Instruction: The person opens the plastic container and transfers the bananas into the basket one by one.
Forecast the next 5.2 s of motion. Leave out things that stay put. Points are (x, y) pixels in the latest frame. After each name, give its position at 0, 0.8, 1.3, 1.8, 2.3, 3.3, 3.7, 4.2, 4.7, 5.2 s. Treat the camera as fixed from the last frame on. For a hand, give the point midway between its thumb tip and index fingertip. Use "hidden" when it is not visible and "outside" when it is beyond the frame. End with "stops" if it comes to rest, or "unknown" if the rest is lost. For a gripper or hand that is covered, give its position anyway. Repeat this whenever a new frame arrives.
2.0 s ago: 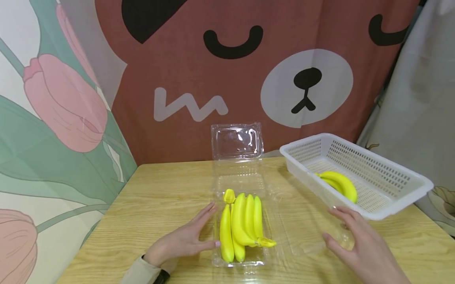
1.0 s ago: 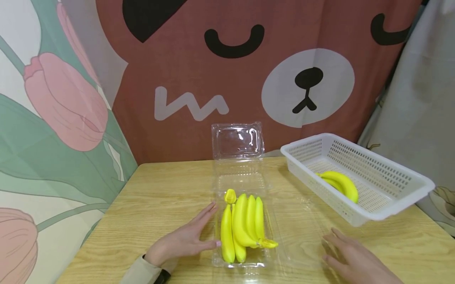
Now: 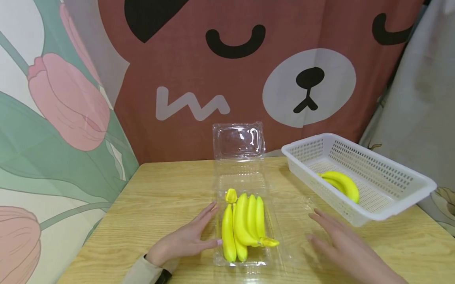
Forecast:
bunch of four yellow bananas: (250, 222) (249, 221) (250, 220) (250, 221) (254, 218) (264, 184) (277, 169) (302, 158) (330, 157) (328, 169)
right hand: (310, 225) (244, 230) (241, 230) (246, 230) (256, 227) (273, 189) (288, 174) (313, 165) (340, 161) (337, 170)

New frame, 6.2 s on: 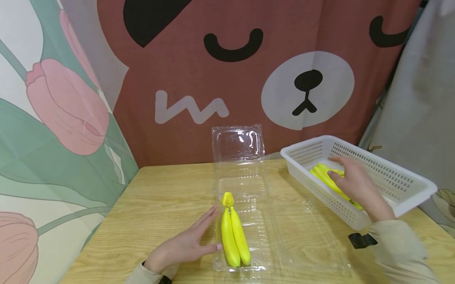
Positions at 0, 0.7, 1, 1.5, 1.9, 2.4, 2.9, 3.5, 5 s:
bunch of two yellow bananas: (233, 234) (233, 234) (233, 234) (233, 234) (233, 233) (233, 226) (233, 218) (240, 195) (305, 155)
right hand: (330, 166) (271, 181) (253, 208) (240, 244) (235, 249) (236, 242) (238, 234) (244, 210) (300, 168)

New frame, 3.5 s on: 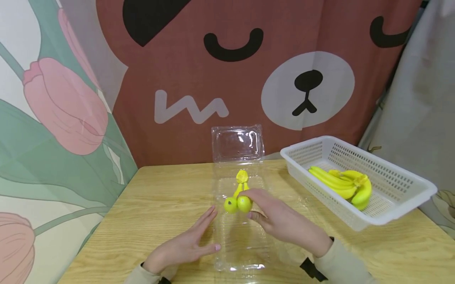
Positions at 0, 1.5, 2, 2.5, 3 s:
bunch of two yellow bananas: (240, 195) (305, 156) (322, 161) (331, 165) (331, 171)
right hand: (244, 210) (300, 169) (320, 169) (331, 170) (337, 169)

